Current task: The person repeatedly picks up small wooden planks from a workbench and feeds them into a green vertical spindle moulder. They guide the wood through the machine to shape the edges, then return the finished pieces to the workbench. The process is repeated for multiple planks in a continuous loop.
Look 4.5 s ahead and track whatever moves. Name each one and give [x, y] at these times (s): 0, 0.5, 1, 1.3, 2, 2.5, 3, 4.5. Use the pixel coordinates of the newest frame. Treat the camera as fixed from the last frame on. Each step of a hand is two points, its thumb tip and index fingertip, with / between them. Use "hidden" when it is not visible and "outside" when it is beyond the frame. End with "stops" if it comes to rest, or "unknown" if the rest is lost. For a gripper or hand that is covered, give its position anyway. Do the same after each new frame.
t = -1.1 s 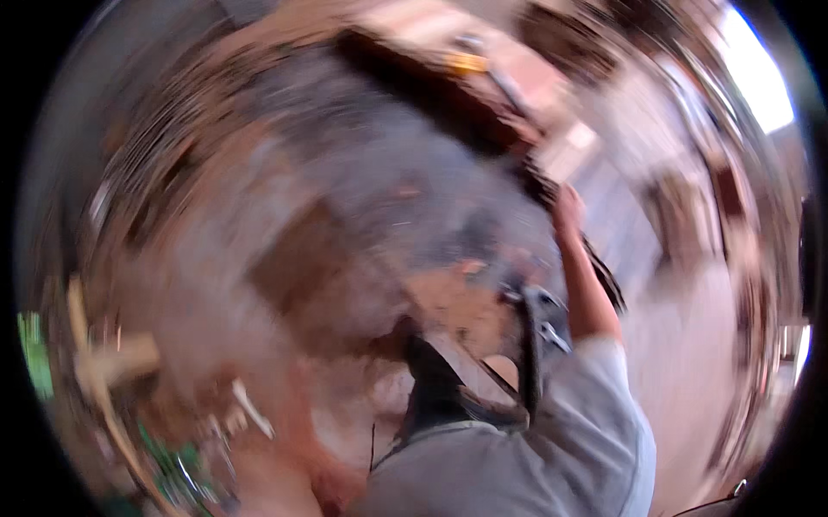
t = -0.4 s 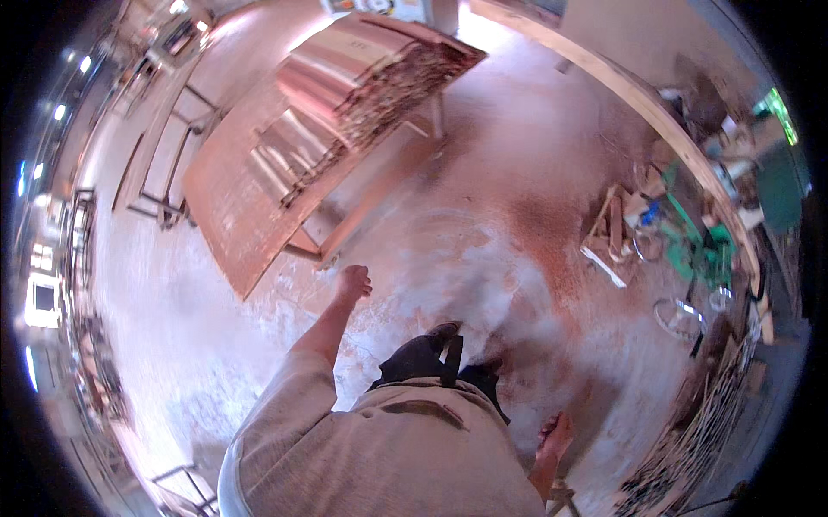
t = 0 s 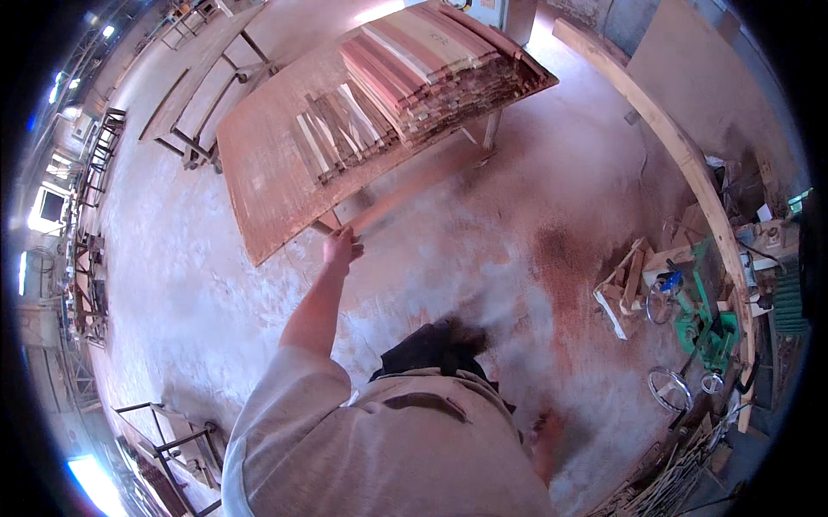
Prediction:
small narrow wooden plank: [322, 131] [322, 131] [316, 131] [311, 134] [553, 167] [685, 219] [703, 243] [725, 295]
left hand: [348, 228]/[352, 233] [342, 154]/[340, 171] [322, 152]/[326, 156] [296, 175]/[290, 170] [271, 136]/[267, 121] [664, 189]/[664, 189] [689, 209]/[687, 211] [719, 266]/[711, 263]
right hand: [552, 410]/[546, 416] [553, 396]/[545, 404] [544, 375]/[537, 380] [546, 381]/[540, 384] [554, 433]/[549, 436] [580, 444]/[575, 445] [585, 449]/[578, 448] [706, 405]/[695, 394]

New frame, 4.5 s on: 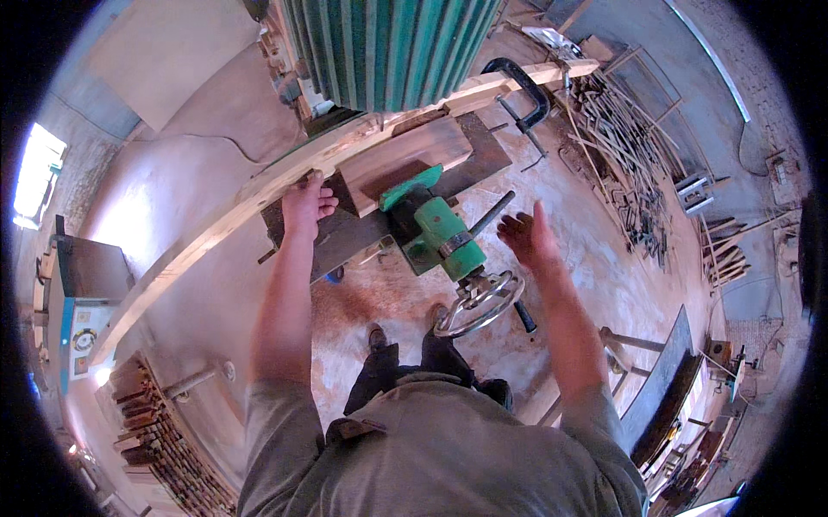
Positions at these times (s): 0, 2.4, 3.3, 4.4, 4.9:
small narrow wooden plank: [375, 143] [367, 144] [358, 152] [363, 145] [364, 143]
long green feed lever with white handle: hidden hidden [678, 131] [650, 164] [661, 155]

